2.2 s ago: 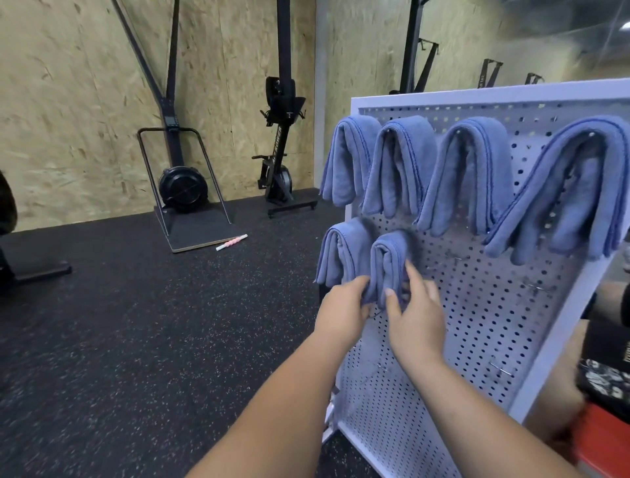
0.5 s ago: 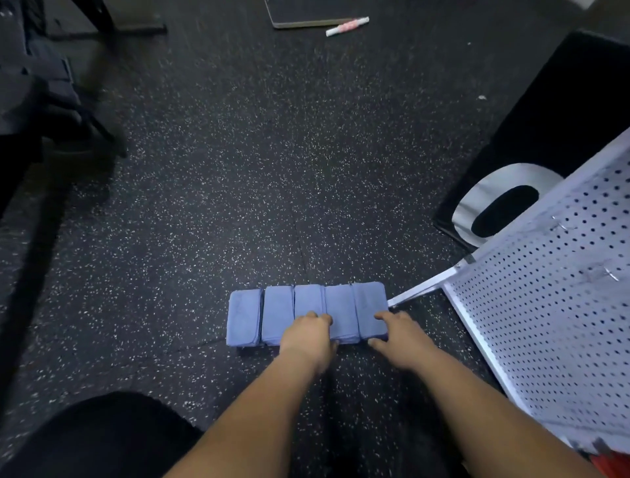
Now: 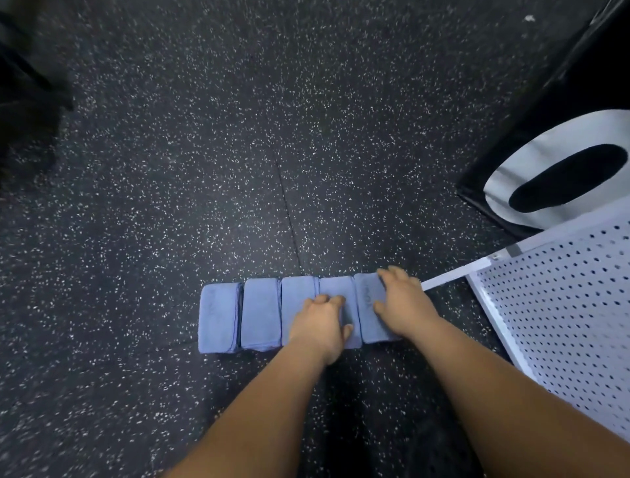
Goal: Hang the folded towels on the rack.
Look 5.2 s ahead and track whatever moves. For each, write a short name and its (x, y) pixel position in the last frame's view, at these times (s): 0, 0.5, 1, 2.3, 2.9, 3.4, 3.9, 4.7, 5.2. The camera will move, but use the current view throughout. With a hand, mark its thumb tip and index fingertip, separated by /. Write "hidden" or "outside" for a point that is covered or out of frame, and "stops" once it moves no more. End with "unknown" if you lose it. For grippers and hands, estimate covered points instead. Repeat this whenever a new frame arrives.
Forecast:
folded blue towel: (374, 307) (374, 311) (393, 328) hidden hidden hidden hidden hidden hidden
left hand: (348, 323)/(341, 296) (349, 324)/(342, 306) (383, 344)/(380, 313) unknown
right hand: (374, 299)/(382, 268) (377, 296)/(378, 277) (389, 318)/(409, 300) unknown

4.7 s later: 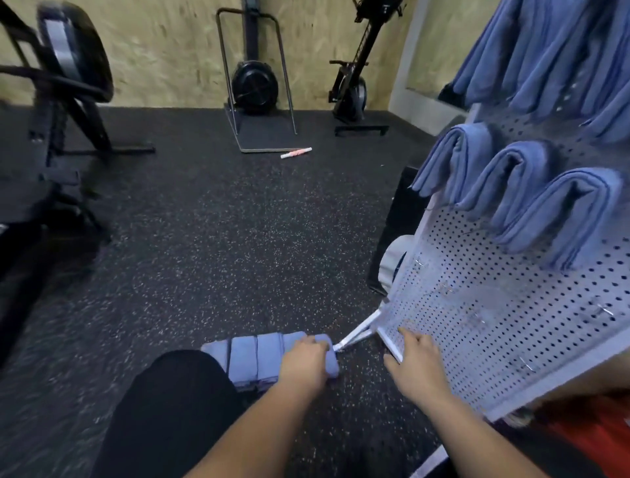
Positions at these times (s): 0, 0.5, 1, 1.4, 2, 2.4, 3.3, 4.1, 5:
folded blue towel: (295, 342) (295, 342) (295, 342) (295, 342) (296, 350) (310, 338) (367, 325) (590, 249) (629, 253)
left hand: (320, 366)/(324, 345) (276, 383)/(275, 365) (285, 358)/(278, 345) (285, 365)/(278, 352) (290, 359)/(284, 353) (304, 344)/(302, 336) (360, 313)/(362, 316) (591, 241)/(586, 217) (623, 265)/outside
right hand: (385, 352)/(402, 326) (325, 367)/(334, 346) (302, 353)/(310, 336) (294, 345)/(299, 327) (297, 354)/(303, 339) (304, 338)/(313, 321) (375, 323)/(381, 299) outside outside

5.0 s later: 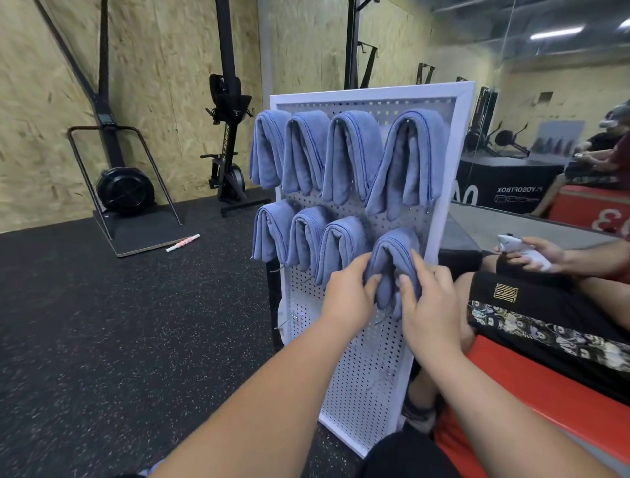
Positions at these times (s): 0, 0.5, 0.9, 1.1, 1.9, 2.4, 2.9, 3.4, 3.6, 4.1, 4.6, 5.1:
folded blue towel: (394, 264) (388, 277) stops
folded blue towel: (174, 477) (174, 477) (174, 477) (174, 477) (174, 477) (174, 477) (174, 477) (169, 467) (178, 437) (202, 398) (238, 363) (257, 292)
left hand: (377, 276)/(381, 263) (360, 319)/(362, 299) (271, 424)/(268, 401) outside/(210, 458) outside outside outside (165, 477)/(164, 467) (171, 447)/(171, 438) (196, 394)/(194, 390) (226, 360)/(230, 354) (237, 292)/(245, 282)
right hand: (404, 278)/(415, 252) (378, 314)/(408, 284) (293, 387)/(307, 351) (258, 432)/(274, 397) outside/(189, 452) (172, 471)/(180, 449) (175, 467)/(177, 453) (169, 464)/(178, 443) (170, 438)/(182, 417) (211, 378)/(208, 372) (238, 368)/(245, 345) (266, 310)/(271, 293)

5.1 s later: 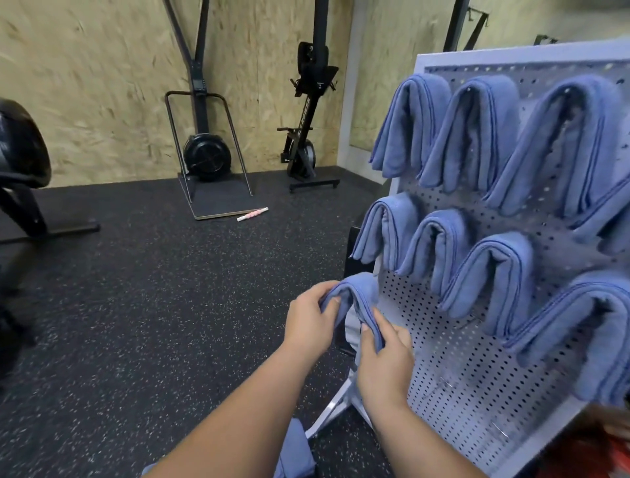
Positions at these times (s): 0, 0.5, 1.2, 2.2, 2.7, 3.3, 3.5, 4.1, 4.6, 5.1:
folded blue towel: (356, 301) (368, 282) (376, 292) stops
folded blue towel: (196, 470) (196, 470) (196, 470) (196, 470) (196, 470) (196, 470) (196, 470) (206, 455) (236, 426) (280, 407)
left hand: (335, 297)/(345, 287) (355, 278)/(362, 273) (363, 302)/(362, 302) outside/(218, 458) outside/(178, 473) outside/(179, 475) outside/(179, 476) (198, 458)/(190, 456) (235, 420)/(230, 415) (269, 402)/(273, 395)
right hand: (367, 326)/(373, 306) (377, 300)/(386, 285) (375, 308)/(390, 289) (274, 436)/(286, 401) (218, 462)/(229, 433) (202, 459)/(208, 435) (203, 460)/(207, 443) (205, 449)/(217, 432) (247, 409)/(247, 404) (283, 418)/(289, 383)

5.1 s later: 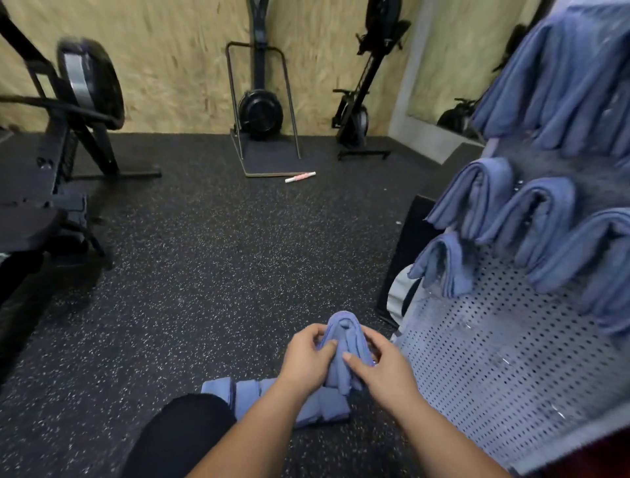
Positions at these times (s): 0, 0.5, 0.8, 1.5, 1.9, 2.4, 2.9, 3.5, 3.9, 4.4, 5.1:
folded blue towel: (345, 348) (422, 326) (465, 285) (489, 270) (490, 280) (484, 284) stops
folded blue towel: (217, 390) (217, 390) (217, 390) (217, 390) (217, 390) (217, 390) (217, 390) (217, 390) (217, 390) (217, 390) (220, 377)
left hand: (331, 342)/(336, 337) (406, 329)/(409, 322) (439, 286)/(450, 273) (468, 269)/(476, 257) (465, 288)/(467, 288) (416, 344)/(419, 328) (299, 402)/(294, 383) (225, 416)/(213, 402) (218, 410)/(208, 399) (221, 418)/(216, 411) (214, 389)/(212, 383)
right hand: (346, 357)/(353, 329) (437, 344)/(440, 323) (475, 317)/(482, 290) (487, 300)/(505, 275) (497, 300)/(501, 291) (459, 330)/(490, 311) (352, 371)/(365, 345) (268, 400)/(275, 378) (245, 395)/(252, 375) (225, 390)/(230, 369) (223, 380)/(231, 370)

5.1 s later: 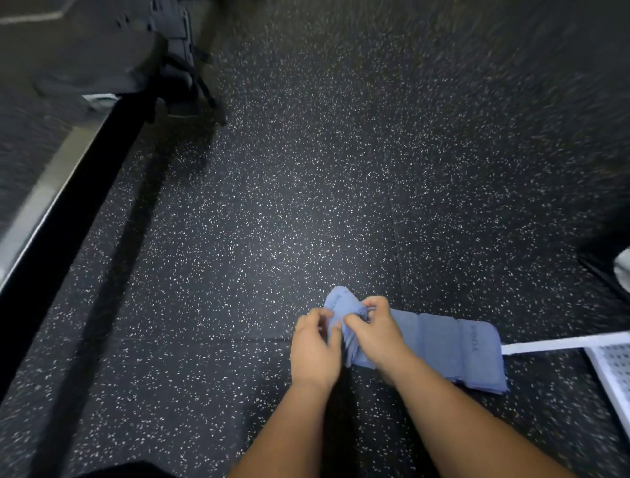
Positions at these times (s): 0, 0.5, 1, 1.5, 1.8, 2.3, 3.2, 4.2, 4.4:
folded blue towel: (345, 315) (402, 348) (503, 389) outside hidden hidden outside outside hidden
left hand: (336, 325)/(334, 317) (408, 345)/(392, 331) (502, 393)/(505, 398) outside unknown
right hand: (348, 319)/(359, 308) (434, 331)/(410, 331) (531, 460)/(540, 381) outside unknown

